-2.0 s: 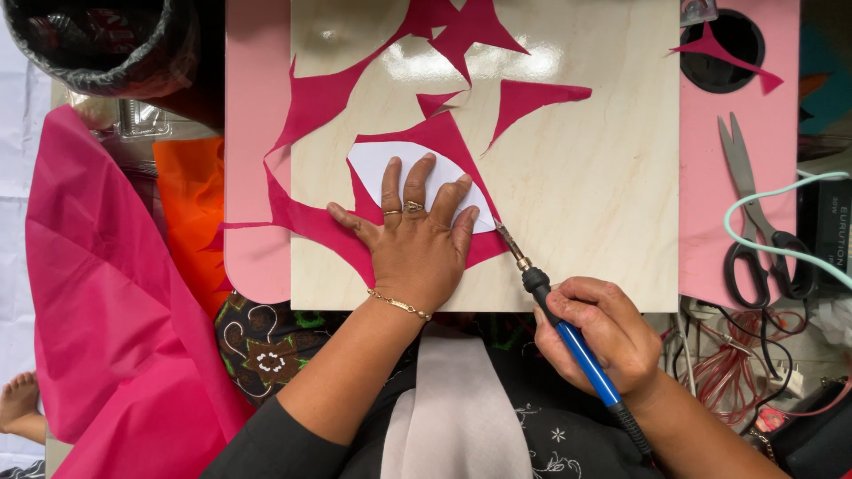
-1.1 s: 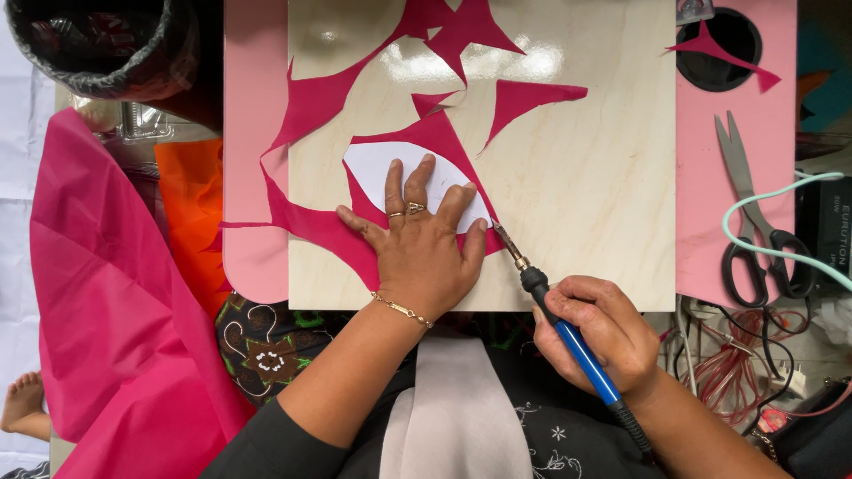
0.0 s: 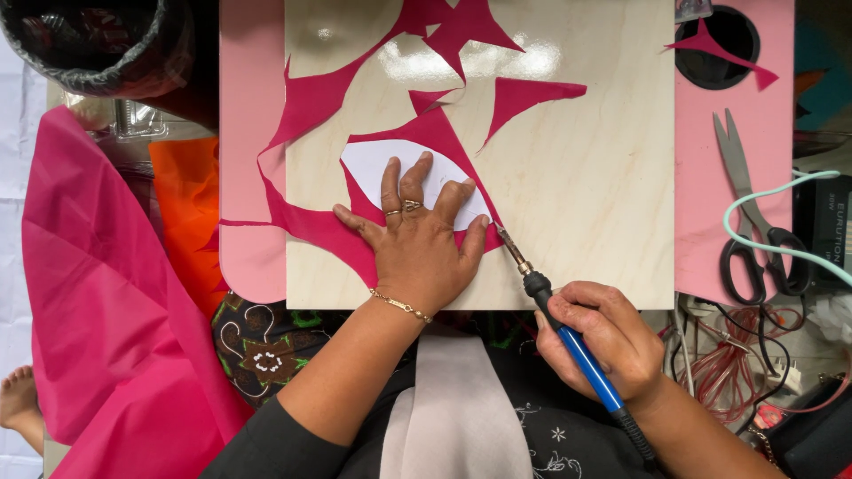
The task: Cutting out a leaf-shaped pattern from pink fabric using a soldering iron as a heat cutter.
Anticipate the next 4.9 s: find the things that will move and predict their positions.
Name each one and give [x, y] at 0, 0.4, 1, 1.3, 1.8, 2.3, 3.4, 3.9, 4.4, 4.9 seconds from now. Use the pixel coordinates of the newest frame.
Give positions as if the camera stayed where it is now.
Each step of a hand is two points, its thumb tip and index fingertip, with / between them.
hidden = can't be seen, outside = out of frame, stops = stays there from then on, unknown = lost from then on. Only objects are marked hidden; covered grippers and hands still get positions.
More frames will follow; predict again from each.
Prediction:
blue-handled soldering iron: [563, 327] [565, 329] [567, 335] [589, 347] [634, 328] [635, 315] [562, 261] [553, 254] [548, 257] [546, 264]
white leaf-shaped paper template: [415, 181] [415, 182] [416, 181] [415, 183] [434, 191] [440, 194] [454, 194] stops
pink fabric piece with curved edges: [411, 201] [411, 202] [411, 201] [412, 203] [416, 219] [422, 225] [465, 231] stops
left hand: [480, 223]/[470, 195] [480, 223]/[473, 197] [481, 221]/[472, 195] [481, 221]/[472, 197] [406, 202]/[458, 191] [420, 206]/[456, 185] [468, 232]/[483, 161] [470, 231]/[484, 159] stops
right hand: [540, 309]/[557, 305] [540, 314]/[558, 308] [544, 318]/[560, 316] [562, 325]/[584, 320] [600, 306]/[627, 304] [602, 293]/[630, 289] [537, 238]/[552, 228] [529, 232]/[545, 223] [526, 232]/[540, 227] [526, 238]/[537, 235]

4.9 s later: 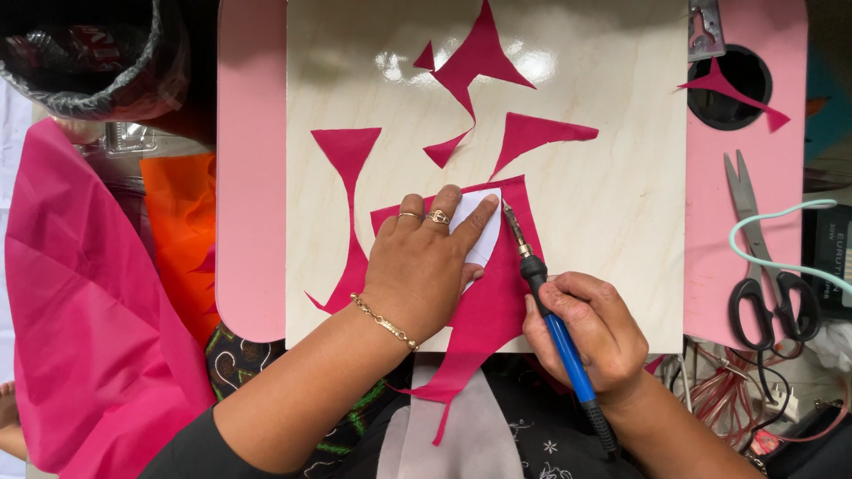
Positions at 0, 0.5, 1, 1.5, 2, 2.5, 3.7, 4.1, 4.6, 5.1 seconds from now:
blue-handled soldering iron: [554, 321] [553, 326] [553, 330] [553, 330] [554, 332] [556, 333] [559, 334] [558, 334] [561, 332] [566, 334]
white leaf-shaped paper template: [462, 238] [464, 241] [469, 248] [473, 249] [474, 250] [477, 251] [478, 253] [479, 251] stops
pink fabric piece with curved edges: [470, 273] [473, 272] [481, 270] [486, 267] [488, 266] [493, 261] [499, 257] [501, 254] [504, 249] [506, 245]
left hand: [477, 269]/[491, 195] [482, 269]/[489, 196] [483, 269]/[488, 196] [487, 271]/[486, 192] [489, 269]/[491, 200] [495, 263]/[489, 191] [489, 276]/[490, 202] [491, 270]/[489, 197] [496, 266]/[487, 194] [500, 263]/[484, 192]

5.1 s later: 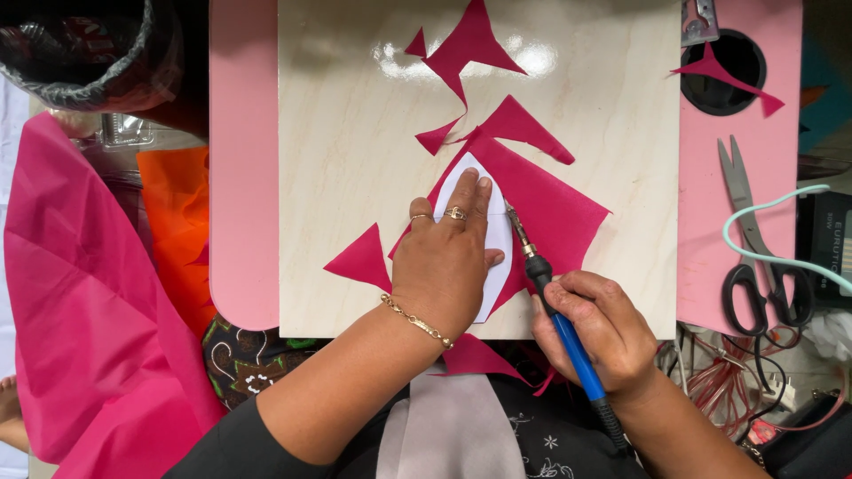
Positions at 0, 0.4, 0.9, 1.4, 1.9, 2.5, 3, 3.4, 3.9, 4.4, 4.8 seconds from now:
left hand: [497, 254]/[481, 183] [494, 270]/[488, 191] [497, 259]/[484, 184] [486, 267]/[483, 185] [472, 268]/[478, 218] [481, 251]/[489, 198] [476, 284]/[479, 198] [473, 284]/[482, 204] [473, 282]/[487, 202] stops

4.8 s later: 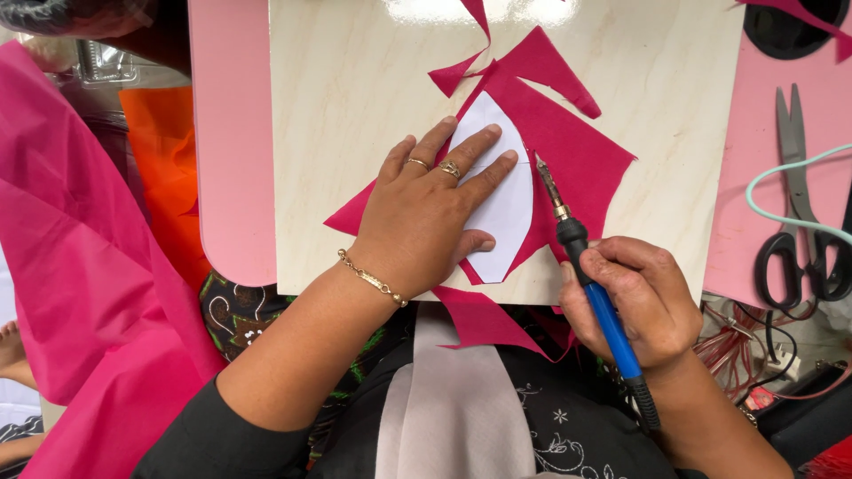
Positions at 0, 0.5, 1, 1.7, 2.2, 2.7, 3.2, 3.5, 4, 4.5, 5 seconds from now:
blue-handled soldering iron: [596, 293] [591, 291] [590, 295] [586, 308] [587, 316] [587, 329] [584, 341] [582, 349] [579, 362] [578, 376] [658, 271]
left hand: [488, 241]/[510, 155] [488, 243]/[512, 154] [487, 243]/[510, 155] [487, 242]/[511, 156] [488, 242]/[511, 155] [486, 244]/[510, 154] [486, 241]/[508, 155] [487, 240]/[509, 156] [487, 240]/[509, 156] [485, 239]/[507, 157] [481, 241]/[509, 182]
right hand: [567, 265]/[590, 260] [564, 261]/[583, 254] [567, 261]/[581, 259] [569, 273]/[581, 272] [568, 282]/[579, 281] [564, 288]/[578, 293] [563, 302]/[576, 306] [557, 311]/[575, 313] [555, 324]/[572, 326] [554, 338]/[571, 339] [622, 232]/[642, 234]

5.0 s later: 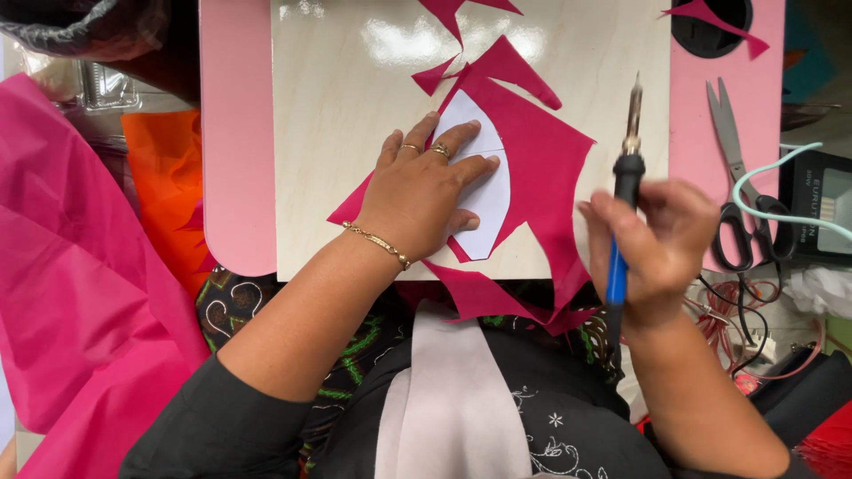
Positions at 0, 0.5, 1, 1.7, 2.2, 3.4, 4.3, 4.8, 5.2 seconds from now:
blue-handled soldering iron: [623, 220] [610, 116] [607, 117] [586, 288] [583, 283] [563, 316] [546, 335] [543, 343] [543, 352]
pink fabric piece with curved edges: [499, 172] [503, 169] [500, 150] [505, 148] [505, 147] [503, 151] stops
left hand: [468, 220]/[490, 165] [479, 217]/[490, 159] [484, 211]/[488, 147] [495, 225]/[501, 154] [494, 227]/[503, 154] [495, 225]/[500, 155] [497, 210]/[498, 157] [503, 210]/[499, 157] [505, 210]/[500, 157]
right hand: [590, 192]/[606, 187] [528, 156]/[591, 99] [551, 123]/[581, 93] [559, 264]/[572, 257] [557, 257]/[569, 255] [542, 288]/[552, 282] [530, 301]/[535, 305] [526, 310]/[534, 312] [527, 321]/[534, 320]

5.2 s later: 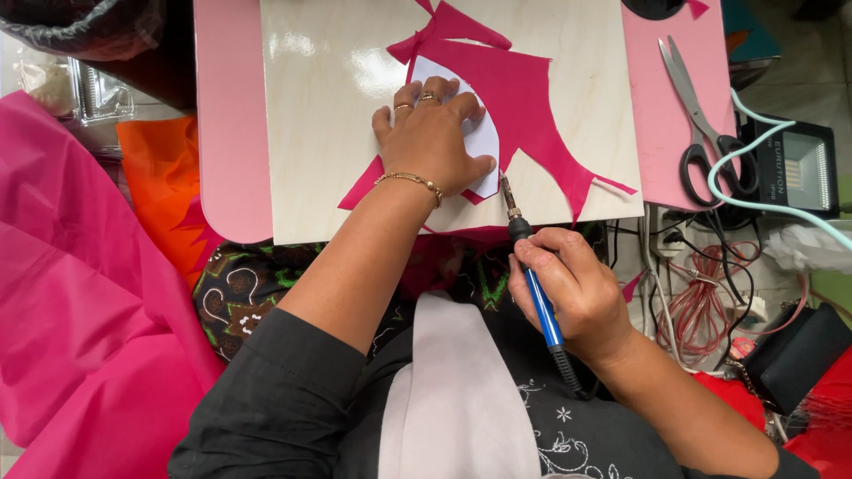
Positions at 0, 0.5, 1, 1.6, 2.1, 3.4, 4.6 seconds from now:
blue-handled soldering iron: [535, 278] [536, 289] [534, 299] [534, 308] [615, 195] outside outside
white leaf-shaped paper template: [457, 126] [457, 127] [456, 127] [455, 127] [454, 126] [437, 146] [418, 150]
pink fabric piece with curved edges: [481, 113] [481, 114] [480, 114] [479, 114] [480, 113] [470, 143] [450, 149]
left hand: [489, 166]/[480, 118] [488, 166]/[479, 119] [488, 166]/[479, 118] [487, 166]/[479, 120] [486, 166]/[478, 115] [406, 141]/[397, 106] [389, 140]/[374, 128]
right hand: [518, 253]/[523, 247] [517, 263]/[526, 256] [518, 273]/[525, 264] [518, 281]/[525, 273] [587, 173]/[592, 170] outside [497, 92]/[490, 51]

